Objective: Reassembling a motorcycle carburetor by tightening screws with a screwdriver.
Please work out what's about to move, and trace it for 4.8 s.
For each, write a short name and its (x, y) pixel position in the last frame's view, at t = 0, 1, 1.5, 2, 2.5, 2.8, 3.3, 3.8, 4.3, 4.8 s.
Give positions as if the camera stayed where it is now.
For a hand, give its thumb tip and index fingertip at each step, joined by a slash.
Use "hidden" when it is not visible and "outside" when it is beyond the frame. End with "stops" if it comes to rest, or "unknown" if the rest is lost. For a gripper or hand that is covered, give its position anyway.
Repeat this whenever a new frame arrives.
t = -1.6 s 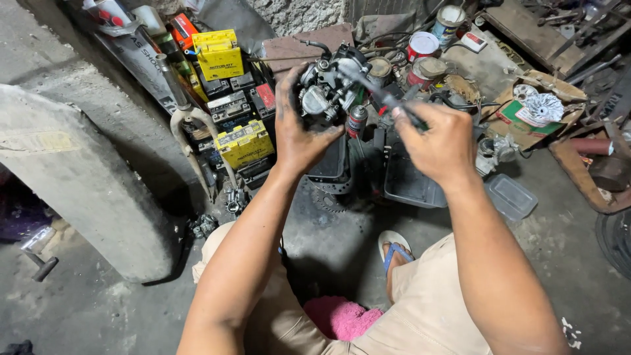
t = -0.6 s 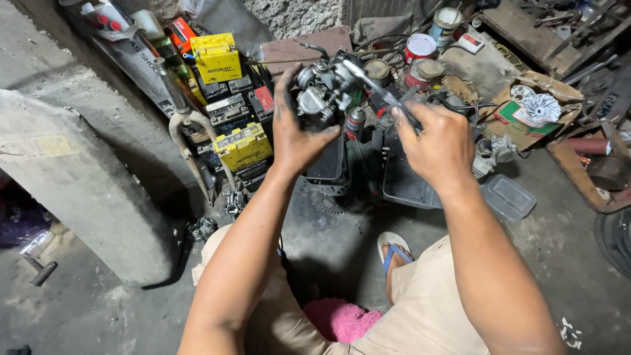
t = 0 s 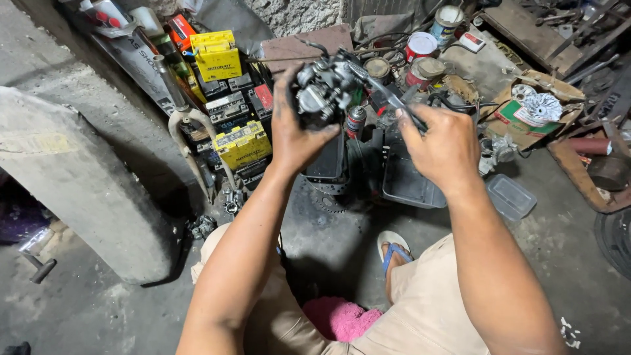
silver motorcycle carburetor: (325, 86) (319, 84) (325, 83) (326, 84) (327, 82) (323, 81) (322, 81) (325, 83) (308, 77) (306, 78)
dirty toothbrush: (387, 96) (380, 102) (376, 113) (378, 102) (376, 101) (374, 101) (375, 105) (375, 114) (386, 104) (345, 170)
left hand: (340, 124)/(296, 72) (331, 111)/(284, 65) (339, 116)/(286, 66) (340, 115)/(286, 65) (334, 116)/(287, 62) (332, 113)/(280, 60) (329, 113)/(277, 59) (336, 115)/(281, 64) (323, 100)/(262, 64) (320, 102)/(261, 64)
right hand: (401, 113)/(406, 113) (392, 119)/(398, 112) (387, 127)/(390, 118) (392, 123)/(396, 115) (391, 123)/(396, 113) (390, 123)/(393, 120) (391, 125)/(391, 119) (385, 131)/(394, 131) (398, 118)/(395, 123) (360, 173)/(355, 168)

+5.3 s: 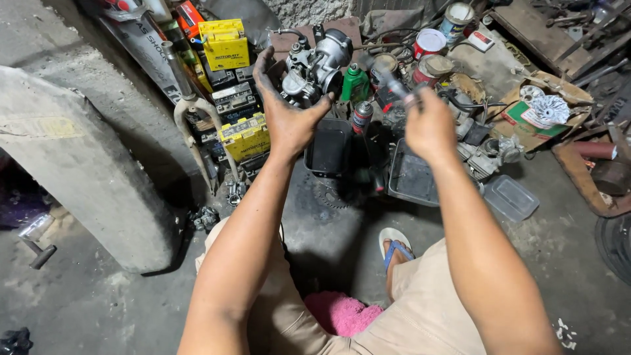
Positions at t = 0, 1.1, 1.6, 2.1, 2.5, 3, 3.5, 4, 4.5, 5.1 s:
silver motorcycle carburetor: (314, 68) (329, 73) (329, 76) (335, 79) (335, 80) (328, 78) (327, 78) (334, 78) (323, 70) (319, 67)
dirty toothbrush: (401, 91) (388, 102) (390, 101) (390, 99) (391, 89) (382, 91) (380, 83) stops
left hand: (329, 92)/(270, 51) (339, 104)/(287, 51) (336, 105)/(285, 51) (341, 106)/(294, 52) (343, 108)/(296, 53) (339, 103)/(287, 53) (340, 105)/(291, 55) (345, 105)/(295, 54) (330, 91)/(290, 68) (314, 82)/(286, 70)
right hand: (409, 98)/(413, 93) (402, 113)/(413, 109) (404, 110)/(412, 105) (401, 107)/(411, 106) (406, 99)/(418, 100) (401, 105)/(407, 99) (398, 104)/(401, 90) stops

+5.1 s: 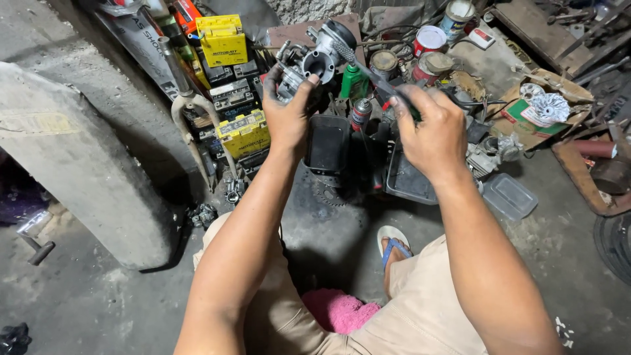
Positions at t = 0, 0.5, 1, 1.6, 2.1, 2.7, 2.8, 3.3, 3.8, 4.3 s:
silver motorcycle carburetor: (315, 63) (312, 61) (314, 64) (315, 66) (316, 66) (314, 65) (313, 65) (311, 63) (323, 65) (327, 70)
dirty toothbrush: (376, 80) (377, 80) (372, 82) (369, 89) (366, 88) (359, 99) (366, 93) (384, 88) (379, 105) (385, 100)
left hand: (311, 78)/(283, 66) (300, 74)/(278, 69) (307, 70)/(297, 71) (299, 68)/(303, 72) (300, 69)/(305, 73) (290, 70)/(298, 71) (289, 68)/(302, 70) (312, 78)/(282, 67) (337, 93)/(291, 55) (339, 99)/(298, 56)
right hand: (395, 101)/(399, 89) (395, 100)/(399, 90) (392, 102)/(391, 95) (387, 106)/(389, 98) (387, 106)/(386, 100) (378, 117)/(382, 106) (382, 111)/(385, 100) (401, 102)/(404, 100) (375, 127)/(394, 109) (398, 108)/(414, 111)

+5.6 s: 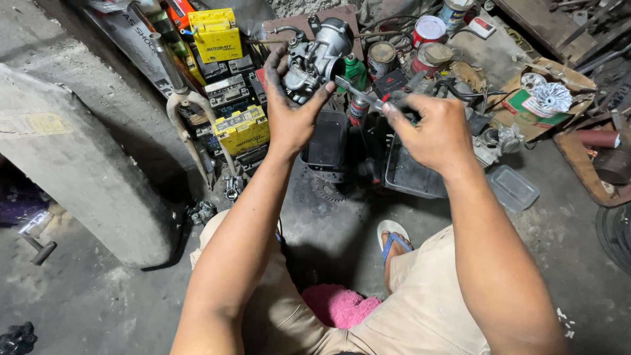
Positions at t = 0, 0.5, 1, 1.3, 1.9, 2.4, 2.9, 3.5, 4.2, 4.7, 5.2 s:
right hand: (388, 109)/(394, 110) (373, 114)/(394, 117) (390, 105)/(403, 114) (368, 123)/(394, 112) (386, 108)/(401, 117) (381, 112)/(390, 106) (371, 116)/(392, 100) (372, 120)/(394, 115) (373, 115)/(392, 115) (388, 108)/(398, 111) (378, 113)/(400, 110)

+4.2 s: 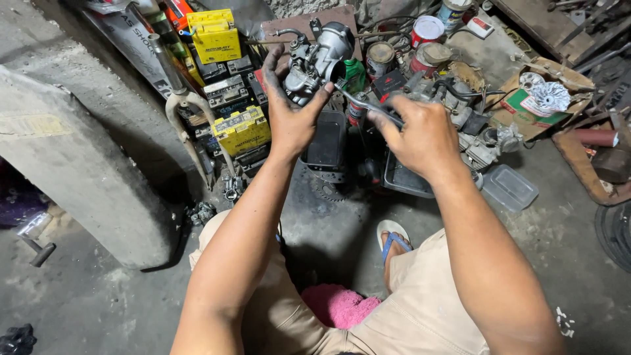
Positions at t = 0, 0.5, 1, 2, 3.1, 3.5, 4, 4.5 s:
dirty toothbrush: (366, 105) (376, 96) (373, 100) (371, 96) (369, 95) (366, 106) (371, 96) (367, 100)
right hand: (372, 115)/(390, 114) (387, 108)/(397, 111) (377, 113)/(399, 110) (379, 107)/(396, 113) (381, 108)/(398, 110) (367, 122)/(385, 113) (379, 108)/(394, 121) (378, 109)/(393, 119)

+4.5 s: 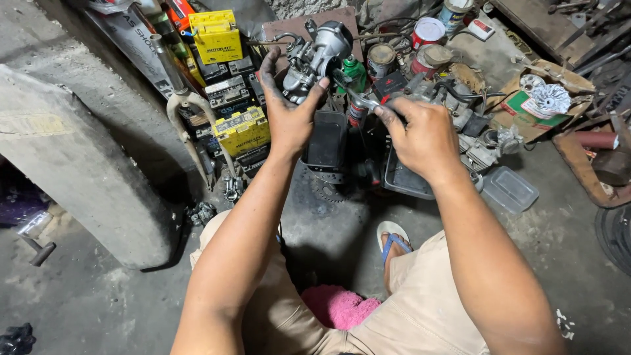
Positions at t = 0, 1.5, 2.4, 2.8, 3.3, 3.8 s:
dirty toothbrush: (368, 102) (378, 90) (374, 89) (380, 82) (375, 86) (385, 75)
left hand: (323, 82)/(276, 52) (303, 73)/(272, 57) stops
right hand: (379, 110)/(394, 120) (387, 103)/(394, 99) (384, 100)/(389, 96) (390, 95)/(395, 90) (384, 99)/(391, 95) (397, 91)/(404, 90)

